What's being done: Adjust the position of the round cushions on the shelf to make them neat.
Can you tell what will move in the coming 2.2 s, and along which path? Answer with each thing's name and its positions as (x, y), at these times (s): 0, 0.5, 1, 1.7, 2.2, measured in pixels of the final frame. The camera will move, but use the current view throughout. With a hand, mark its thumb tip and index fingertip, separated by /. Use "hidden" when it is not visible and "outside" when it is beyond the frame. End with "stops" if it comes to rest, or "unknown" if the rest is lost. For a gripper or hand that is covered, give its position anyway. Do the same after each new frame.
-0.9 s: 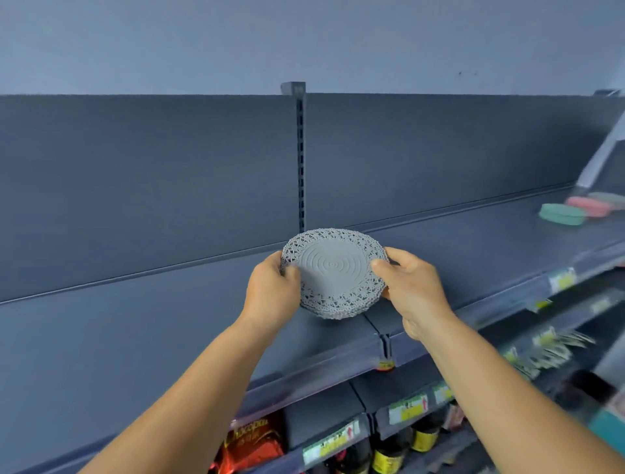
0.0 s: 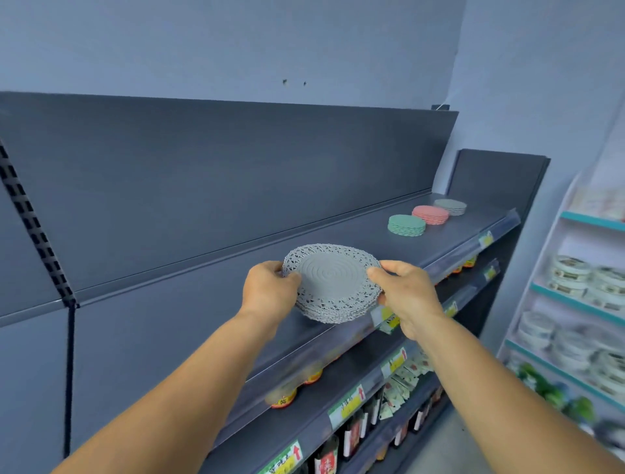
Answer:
stack of gray lace-edged round mats: (332, 281) (349, 254) (344, 259) stops
left hand: (294, 277)/(300, 276) (320, 255)/(324, 256) (320, 263)/(319, 264) (320, 264)/(303, 265) (319, 263)/(312, 273)
right hand: (367, 267)/(372, 264) (369, 248)/(371, 243) (361, 251)/(362, 247) (359, 250)/(358, 254) (364, 247)/(361, 248)

